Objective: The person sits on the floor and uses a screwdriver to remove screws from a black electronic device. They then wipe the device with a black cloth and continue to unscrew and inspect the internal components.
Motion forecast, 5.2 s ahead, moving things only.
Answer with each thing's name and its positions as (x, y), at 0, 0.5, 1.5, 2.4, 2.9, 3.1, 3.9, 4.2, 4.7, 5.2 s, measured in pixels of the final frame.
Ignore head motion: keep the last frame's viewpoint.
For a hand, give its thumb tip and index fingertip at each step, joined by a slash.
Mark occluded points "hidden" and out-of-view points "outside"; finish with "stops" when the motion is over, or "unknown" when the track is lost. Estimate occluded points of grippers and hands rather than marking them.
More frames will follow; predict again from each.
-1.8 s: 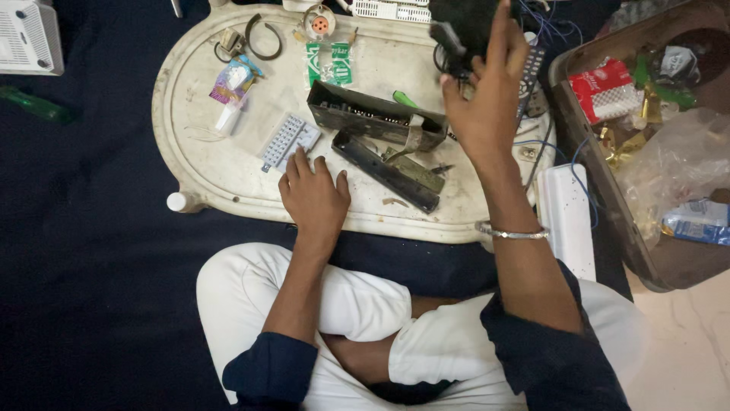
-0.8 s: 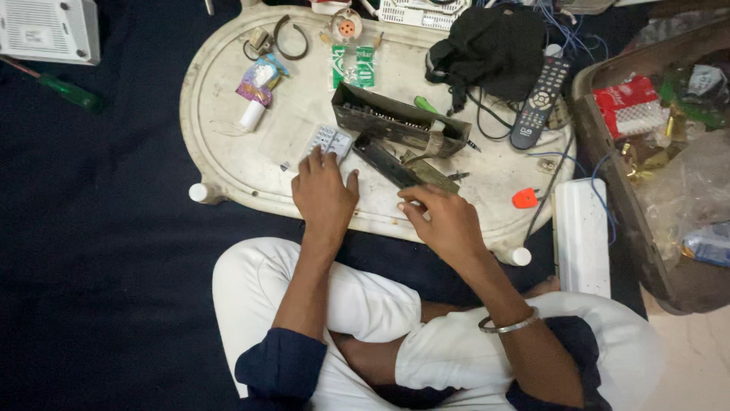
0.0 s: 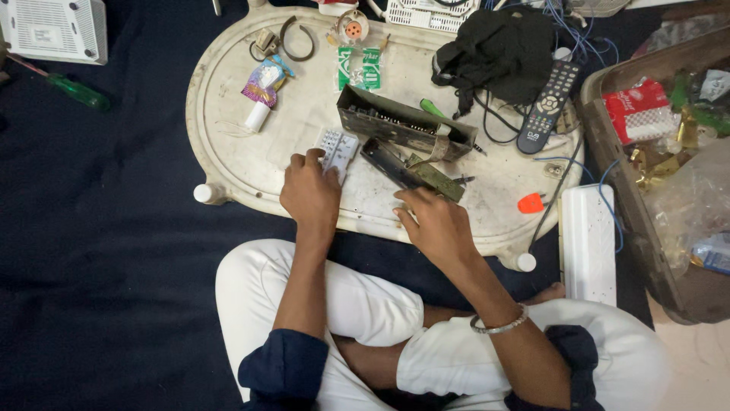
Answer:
long black plastic front panel: (394, 168) (412, 181) stops
left hand: (332, 171)/(321, 154) (351, 185)/(328, 140) (331, 153)/(328, 143) (336, 151)/(329, 151) (336, 150)/(327, 149) (333, 146)/(326, 145) (389, 182)/(388, 176) (405, 194)/(403, 197) (418, 208)/(413, 212) (422, 211)/(415, 212)
right hand: (397, 211)/(399, 197) (384, 224)/(384, 198) (362, 249)/(353, 209) (360, 249)/(350, 218) (361, 249)/(348, 216) (362, 250)/(349, 216) (460, 159)/(470, 143) (452, 170)/(458, 167) (456, 167)/(462, 160) (468, 164)/(472, 161)

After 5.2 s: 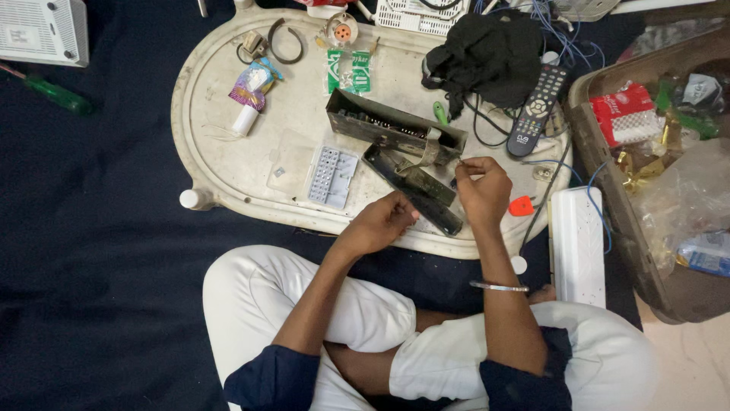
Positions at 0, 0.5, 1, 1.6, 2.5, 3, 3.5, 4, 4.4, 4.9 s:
lime green screwdriver: (441, 116) (503, 121) (481, 168) (495, 180) (481, 183) stops
thin metal screwdriver bit: (417, 217) (411, 211) (390, 185) (386, 188) hidden hidden hidden (389, 185) (400, 178) (401, 179)
left hand: (417, 215)/(410, 216) (415, 203)/(406, 203) (411, 184)/(411, 169) (377, 168)/(378, 165) (324, 154)/(326, 150) (328, 158)/(330, 151) (330, 162)/(333, 151) (390, 174)/(391, 168) (399, 180)/(399, 171) (399, 180)/(395, 173)
right hand: (462, 168)/(466, 165) (466, 161)/(465, 157) (428, 181)/(427, 173) (451, 175)/(446, 171) (428, 186)/(424, 181) (422, 188)/(418, 183) (421, 188)/(416, 183) (424, 184)/(420, 177) stops

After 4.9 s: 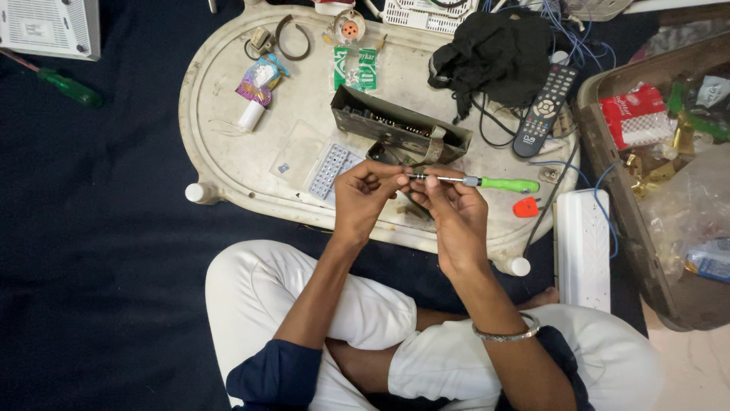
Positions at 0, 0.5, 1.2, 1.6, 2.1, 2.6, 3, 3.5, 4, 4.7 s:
lime green screwdriver: (481, 183) (480, 182) (474, 186) (463, 175) (460, 173) (465, 176) (482, 176) (518, 162) stops
green circuit board with ribbon cable: (422, 168) (422, 168) (422, 168) (422, 168) (422, 168) (422, 168) (422, 168) (422, 168) (441, 185) (447, 191)
left hand: (403, 177)/(400, 170) (403, 180)/(400, 174) (406, 179)/(403, 170) (388, 166)/(392, 158) (383, 165)/(387, 161) (387, 167)/(387, 164) (405, 177)/(404, 168) (398, 178)/(391, 163) (409, 174)/(400, 164) (402, 170)/(403, 165)
right hand: (431, 180)/(427, 173) (430, 181)/(425, 174) (423, 182)/(418, 174) (460, 170)/(460, 162) (470, 167)/(464, 169) (475, 164)/(465, 176) (452, 172)/(455, 168) (482, 158)/(491, 154) (481, 156)/(487, 152) (478, 157)/(484, 151)

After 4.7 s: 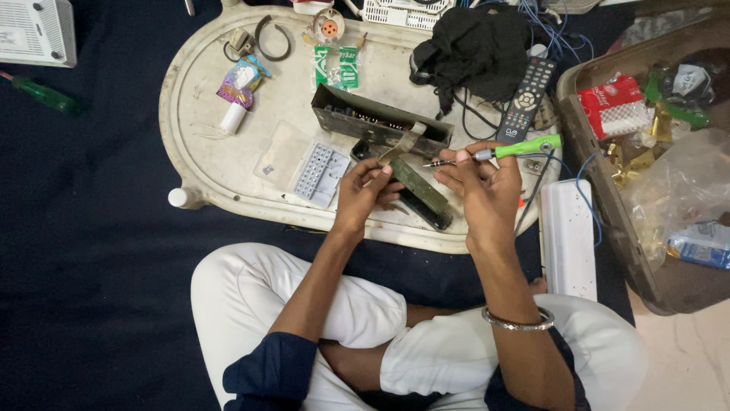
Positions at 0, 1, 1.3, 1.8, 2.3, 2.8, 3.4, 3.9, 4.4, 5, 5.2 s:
lime green screwdriver: (496, 152) (461, 156) (459, 157) (448, 158) stops
right hand: (460, 153)/(466, 147) (431, 164)/(438, 158) (430, 164)/(436, 157) (418, 169)/(426, 162) (417, 171)/(423, 161) (417, 173)/(416, 166) (415, 171)/(418, 164) (416, 173)/(415, 166) (416, 175)/(411, 170) stops

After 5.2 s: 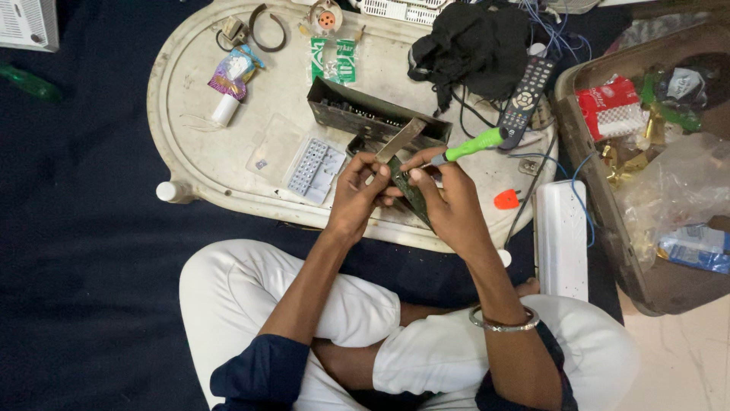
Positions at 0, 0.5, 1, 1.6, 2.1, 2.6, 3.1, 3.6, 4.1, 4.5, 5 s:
lime green screwdriver: (454, 153) (453, 150) (484, 139) (494, 138) (492, 137) (484, 138) stops
long black plastic front panel: (404, 198) (404, 198) (404, 198) (400, 182) (399, 183) (391, 184) (384, 174) (379, 172) (384, 171) (386, 177) (386, 177)
green circuit board with ribbon cable: (412, 192) (410, 186) (423, 173) (423, 173) (423, 173) (423, 173) (416, 176) (415, 181) (421, 182) (421, 184) (417, 190)
left hand: (386, 169)/(383, 163) (389, 171)/(384, 157) (368, 155)/(381, 152) (392, 175)/(369, 191) (386, 174)/(378, 193) (375, 171)/(374, 186) (365, 164)/(366, 167) (360, 162)/(360, 159) (361, 158)/(373, 157) (369, 167)/(375, 155) (373, 167)/(380, 156)
right hand: (414, 173)/(411, 167) (415, 172)/(412, 167) (427, 162)/(424, 160) (435, 160)/(430, 155) (434, 160)/(429, 154) (428, 164)/(424, 160) (424, 165)/(421, 162) (422, 166)/(416, 163) (426, 163)/(422, 160) stops

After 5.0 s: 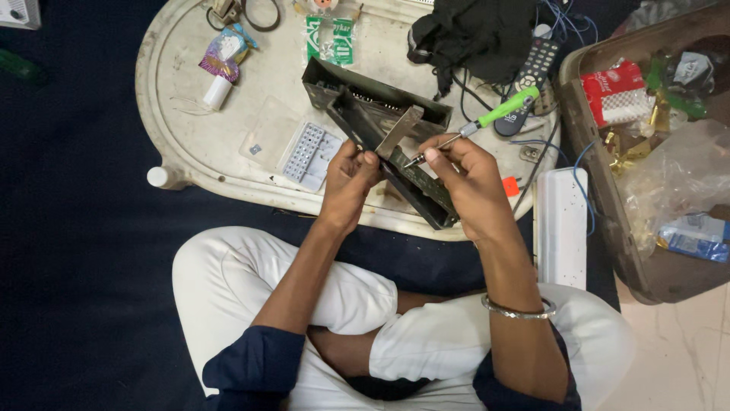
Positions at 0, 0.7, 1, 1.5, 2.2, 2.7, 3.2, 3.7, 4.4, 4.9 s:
lime green screwdriver: (484, 120) (478, 118) (475, 118) (451, 132) (461, 130) (466, 125) (454, 135) (451, 145) (443, 106) (464, 130)
long black plastic front panel: (386, 163) (381, 158) (380, 158) (375, 154) (373, 154) (372, 155) (374, 157) (374, 159) (375, 156) (379, 162)
green circuit board with ribbon cable: (417, 177) (410, 170) (404, 166) (393, 156) (399, 164) (406, 173) (399, 170) (392, 164) (401, 165) (401, 169)
right hand: (428, 153)/(422, 151) (421, 153)/(418, 149) (418, 153)/(418, 146) (403, 157)/(404, 154) (408, 155)/(408, 148) (413, 156)/(411, 152) (406, 164)/(409, 157) (399, 165)/(408, 157) (402, 163)/(486, 103) (409, 165)/(528, 106)

